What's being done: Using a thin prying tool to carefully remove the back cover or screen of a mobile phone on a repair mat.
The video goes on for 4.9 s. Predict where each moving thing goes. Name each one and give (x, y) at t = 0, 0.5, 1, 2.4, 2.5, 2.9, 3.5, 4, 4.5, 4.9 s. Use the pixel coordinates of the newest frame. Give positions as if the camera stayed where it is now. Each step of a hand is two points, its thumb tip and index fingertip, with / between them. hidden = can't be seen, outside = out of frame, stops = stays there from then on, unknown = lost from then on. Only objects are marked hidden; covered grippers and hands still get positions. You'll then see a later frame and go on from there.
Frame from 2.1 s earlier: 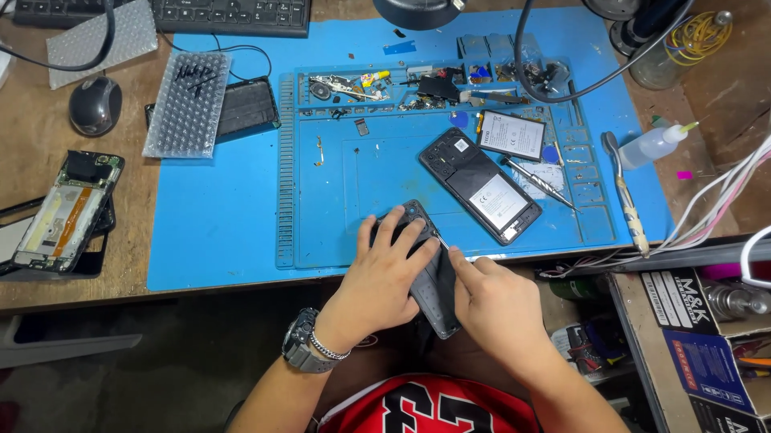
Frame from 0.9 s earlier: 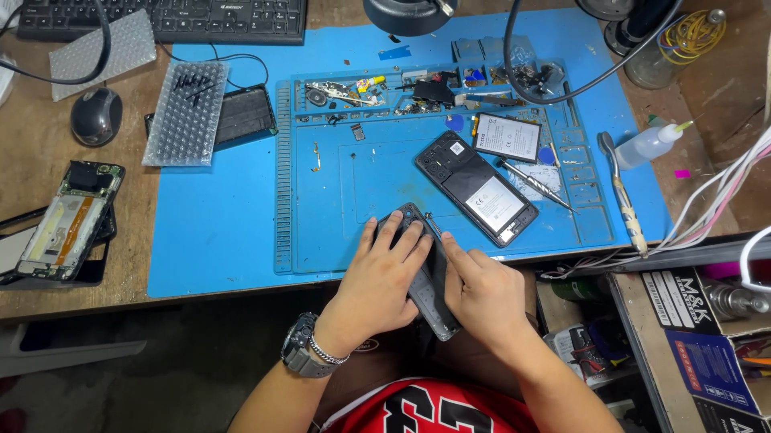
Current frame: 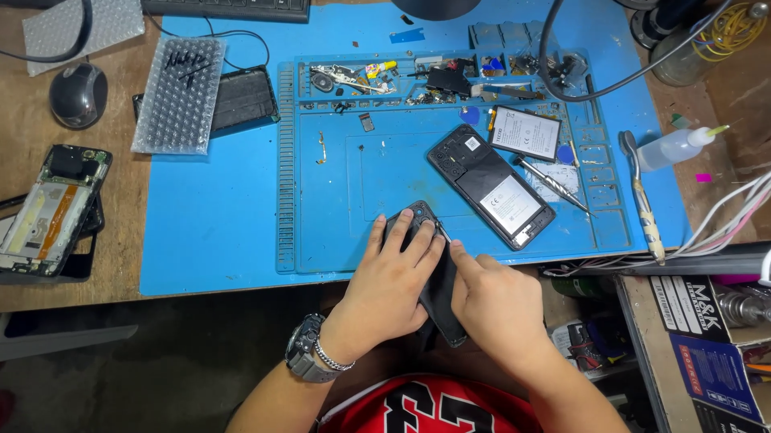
thin metal prying tool: (447, 237) (442, 230) (452, 227) (442, 220) (442, 220) (486, 215) (438, 222) (437, 218) (445, 210) (444, 230)
left hand: (424, 294)/(442, 238) (413, 302)/(440, 240) (413, 302)/(442, 240) (408, 301)/(438, 240) (407, 299)/(437, 241) (420, 284)/(441, 242) (420, 284)/(440, 240) (422, 285)/(439, 242) (422, 284)/(440, 240) (455, 297)/(440, 239)
right hand: (467, 266)/(455, 243) (459, 255)/(447, 239) (464, 252)/(453, 238) (456, 248)/(444, 230) (457, 247)/(443, 229) (494, 247)/(487, 221) (454, 249)/(443, 232) (454, 242)/(442, 229) (460, 237)/(447, 218) (463, 257)/(451, 234)

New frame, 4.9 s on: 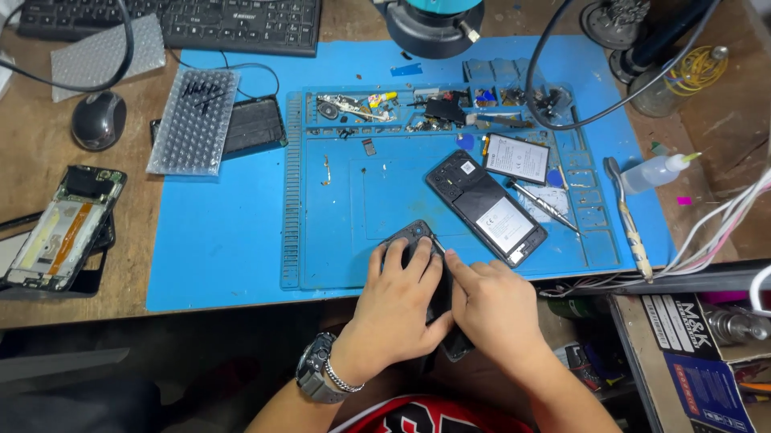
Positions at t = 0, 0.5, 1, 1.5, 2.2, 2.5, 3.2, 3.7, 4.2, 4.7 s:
dark gray phone back cover: (437, 295) (438, 293) (439, 296) (442, 294) (410, 250) (410, 250) (410, 250) (410, 250) (412, 253) (429, 301)
thin metal prying tool: (442, 249) (434, 234) (437, 234) (478, 219) (474, 318) (468, 357) (493, 340) (486, 331) (486, 297) (449, 253)
left hand: (454, 313)/(439, 256) (464, 318)/(442, 248) (463, 320)/(442, 261) (462, 327)/(442, 260) (449, 345)/(445, 305) (442, 353)/(442, 331) (323, 254)/(297, 276) (340, 182)/(355, 163) (394, 307)/(438, 260) (439, 395)/(446, 289)
right hand: (461, 274)/(449, 253) (455, 254)/(439, 241) (454, 255)/(443, 244) (488, 240)/(482, 218) (483, 338)/(471, 308) (474, 371)/(452, 344) (506, 362)/(489, 330) (494, 352)/(482, 318) (491, 315)/(481, 282) (462, 282)/(454, 253)

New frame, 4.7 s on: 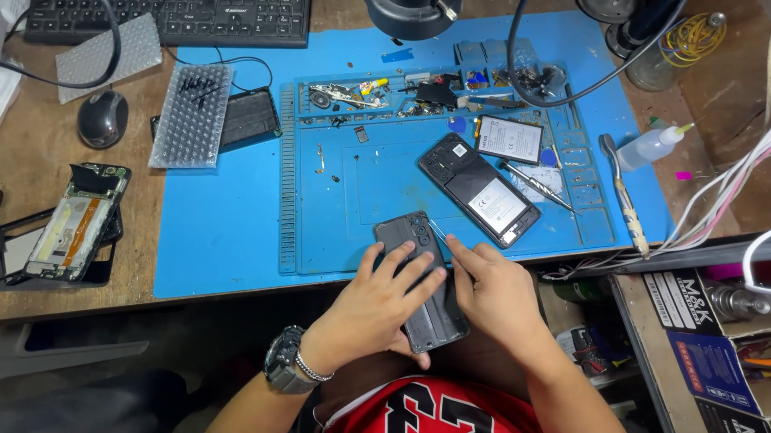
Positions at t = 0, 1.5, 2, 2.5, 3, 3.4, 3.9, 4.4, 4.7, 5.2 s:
dark gray phone back cover: (420, 283) (421, 284) (422, 282) (424, 287) (423, 285) (425, 283) (426, 284) (422, 282) (382, 247) (356, 243)
thin metal prying tool: (443, 237) (435, 233) (431, 228) (431, 223) (431, 227) (440, 226) (435, 225) (447, 206) (471, 229) (442, 255)
left hand: (433, 374)/(438, 271) (444, 317)/(432, 261) (448, 318)/(435, 259) (450, 320)/(433, 261) (446, 318)/(434, 259) (447, 317)/(435, 258) (449, 311)/(432, 253) (465, 286)/(434, 250) (388, 298)/(422, 249) (386, 277)/(419, 249)
right hand: (457, 265)/(448, 237) (453, 255)/(440, 244) (445, 257)/(436, 238) (448, 253)/(436, 232) (448, 257)/(436, 240) (458, 250)/(444, 235) (455, 249)/(441, 235) (464, 231)/(449, 214) (483, 257)/(473, 238) (456, 281)/(447, 265)

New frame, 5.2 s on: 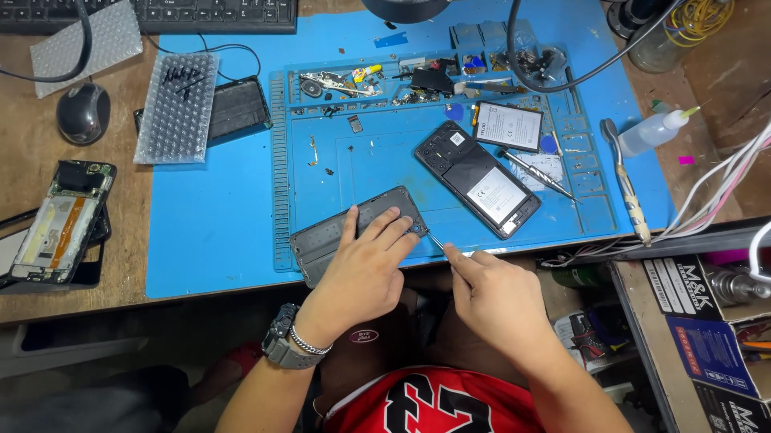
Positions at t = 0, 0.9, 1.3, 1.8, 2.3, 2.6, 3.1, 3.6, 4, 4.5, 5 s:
thin metal prying tool: (441, 245) (431, 237) (460, 226) (438, 243) (432, 236) (439, 229) (440, 249) (438, 251) (449, 255) (442, 241) (438, 246)
left hand: (385, 270)/(417, 240) (393, 270)/(423, 238) (393, 270)/(422, 238) (397, 268)/(418, 240) (391, 269)/(420, 240) (393, 271)/(421, 241) (391, 269)/(416, 246) (391, 267)/(414, 246) (417, 228)/(423, 224) (416, 225)/(417, 226) (416, 226)/(416, 227)
right hand: (457, 272)/(446, 256) (451, 269)/(437, 245) (471, 264)/(461, 236) (453, 272)/(443, 247) (449, 265)/(437, 247) (452, 259)/(442, 238) (453, 273)/(445, 256) (449, 273)/(442, 257) (450, 267)/(443, 249) (461, 254)/(455, 244) (450, 258)/(449, 253)

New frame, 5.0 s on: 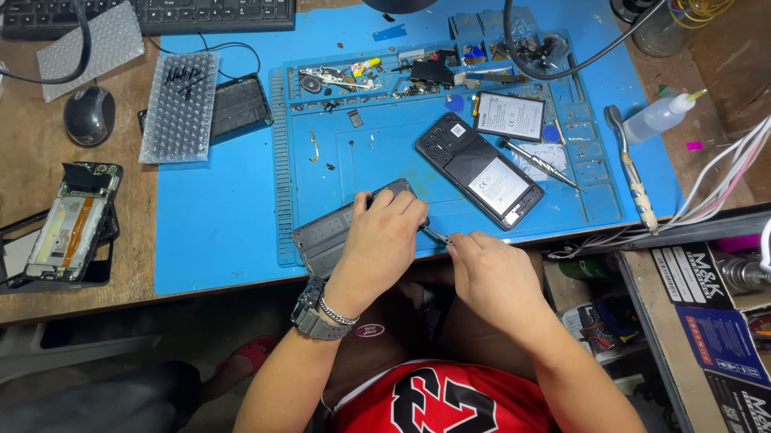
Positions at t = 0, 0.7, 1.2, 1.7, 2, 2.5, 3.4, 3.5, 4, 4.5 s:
thin metal prying tool: (441, 238) (441, 238) (439, 238) (435, 239) (438, 240) (435, 237) (423, 249) (428, 250) (441, 223) (427, 216)
left hand: (418, 218)/(419, 219) (416, 219)/(420, 217) (403, 239)/(419, 210) stops
right hand: (453, 250)/(452, 245) (451, 253)/(447, 232) (453, 255)/(445, 235) (452, 258)/(439, 236) (456, 253)/(448, 237) (449, 248)/(447, 228) (442, 259)/(423, 246) (447, 260)/(427, 246) (464, 252)/(447, 233) (453, 243)/(436, 227)

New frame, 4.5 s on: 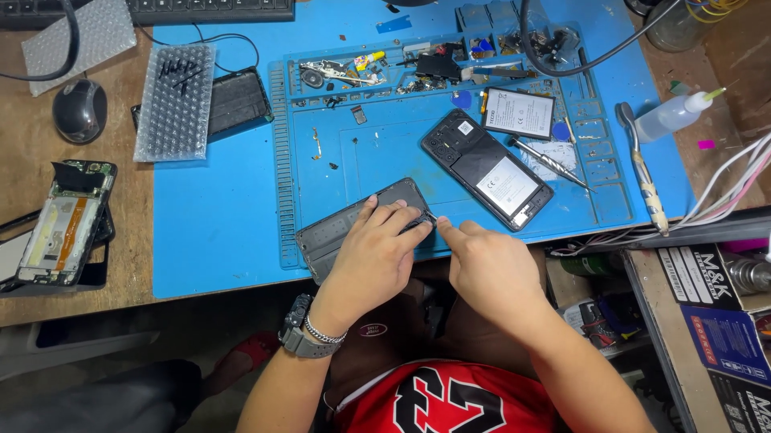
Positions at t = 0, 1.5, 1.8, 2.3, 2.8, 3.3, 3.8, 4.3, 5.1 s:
thin metal prying tool: (434, 218) (443, 233) (440, 228) (443, 222) (473, 216) (440, 234) (444, 242) (441, 230) (440, 233)
right hand: (460, 246)/(443, 229) (461, 269)/(448, 245) (460, 262)/(446, 240) (462, 249)/(449, 232) (490, 252)/(477, 229) (456, 265)/(449, 236) (461, 277)/(452, 246) (455, 265)/(444, 240) (450, 268)/(444, 242)

